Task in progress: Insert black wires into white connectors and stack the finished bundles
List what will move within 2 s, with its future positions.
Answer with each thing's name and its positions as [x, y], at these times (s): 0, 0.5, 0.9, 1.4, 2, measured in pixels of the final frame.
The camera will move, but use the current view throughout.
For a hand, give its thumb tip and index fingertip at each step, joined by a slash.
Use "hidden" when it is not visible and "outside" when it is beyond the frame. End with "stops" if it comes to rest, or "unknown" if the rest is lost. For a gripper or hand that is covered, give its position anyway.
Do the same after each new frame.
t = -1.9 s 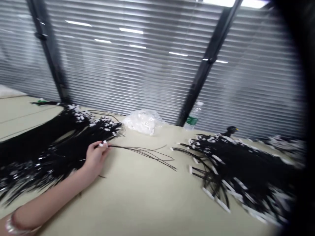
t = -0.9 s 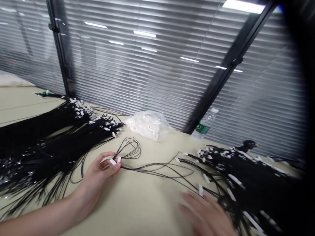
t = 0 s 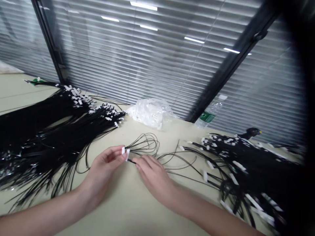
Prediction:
looped black wire bundle with white connectors: [144, 150] [146, 150] [145, 148] [134, 142] [160, 163]
left hand: [127, 153]/[126, 147] [129, 155]/[130, 151] [126, 153]/[126, 147] [120, 148]/[118, 142] [137, 165]/[139, 157]
right hand: [141, 166]/[133, 160] [143, 166]/[135, 162] [143, 171]/[134, 162] [155, 174]/[158, 177] [144, 178]/[143, 182]

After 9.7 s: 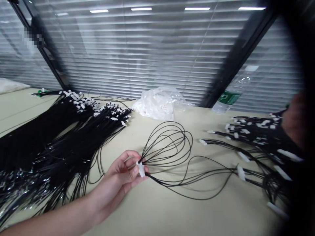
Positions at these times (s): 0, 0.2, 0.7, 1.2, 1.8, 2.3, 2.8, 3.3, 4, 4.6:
looped black wire bundle with white connectors: [166, 161] [169, 165] [180, 174] [180, 175] [180, 176] [183, 179] [182, 177] [182, 177] [180, 173] [169, 167]
left hand: [140, 167]/[139, 160] [143, 173]/[140, 165] [152, 189]/[148, 178] [151, 190]/[147, 179] [151, 192]/[148, 180] [153, 192]/[150, 181] [151, 190]/[146, 185] [152, 188]/[147, 184] [149, 189]/[144, 184] [145, 186]/[139, 180]

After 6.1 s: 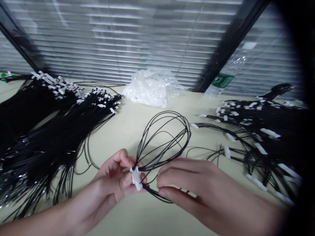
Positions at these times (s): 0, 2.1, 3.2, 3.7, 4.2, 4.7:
looped black wire bundle with white connectors: [161, 156] [169, 166] [164, 161] [164, 164] [162, 162] [161, 163]
left hand: [136, 175]/[128, 168] [137, 178]/[131, 170] [138, 178]/[133, 170] [141, 178]/[137, 171] [141, 178]/[143, 170] [141, 177]/[142, 170]
right hand: [163, 187]/[157, 194] [231, 132]/[211, 134] [170, 174]/[171, 185] [167, 188]/[163, 192] [157, 186]/[154, 192] [154, 188]/[151, 194]

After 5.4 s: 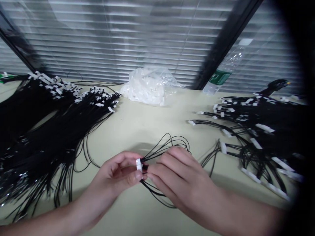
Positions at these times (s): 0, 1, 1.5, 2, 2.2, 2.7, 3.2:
looped black wire bundle with white connectors: [159, 156] [165, 159] [167, 159] [164, 157] [163, 153] stops
left hand: [139, 171]/[142, 159] [133, 163]/[134, 152] [134, 163]/[136, 153] [134, 163]/[135, 150] [133, 162]/[134, 150] [133, 163]/[132, 149] [132, 163]/[131, 149]
right hand: [161, 176]/[152, 178] [192, 126]/[188, 135] [191, 139]/[202, 122] [168, 222]/[170, 220] [159, 195]/[160, 200] [168, 198]/[162, 201] [158, 208]/[152, 205]

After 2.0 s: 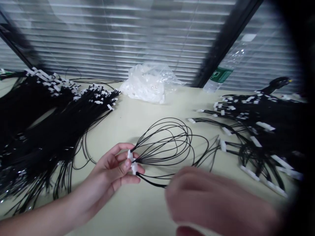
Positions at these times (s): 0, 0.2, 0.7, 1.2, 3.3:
looped black wire bundle with white connectors: [163, 155] [162, 151] [162, 149] [163, 149] [157, 146]
left hand: [133, 161]/[134, 148] [132, 160]/[133, 147] [132, 160]/[131, 147] [131, 161]/[130, 146] [128, 152]/[129, 142]
right hand: [167, 219]/[168, 217] [157, 192]/[158, 197] [167, 195]/[161, 198] [157, 205]/[151, 202] unknown

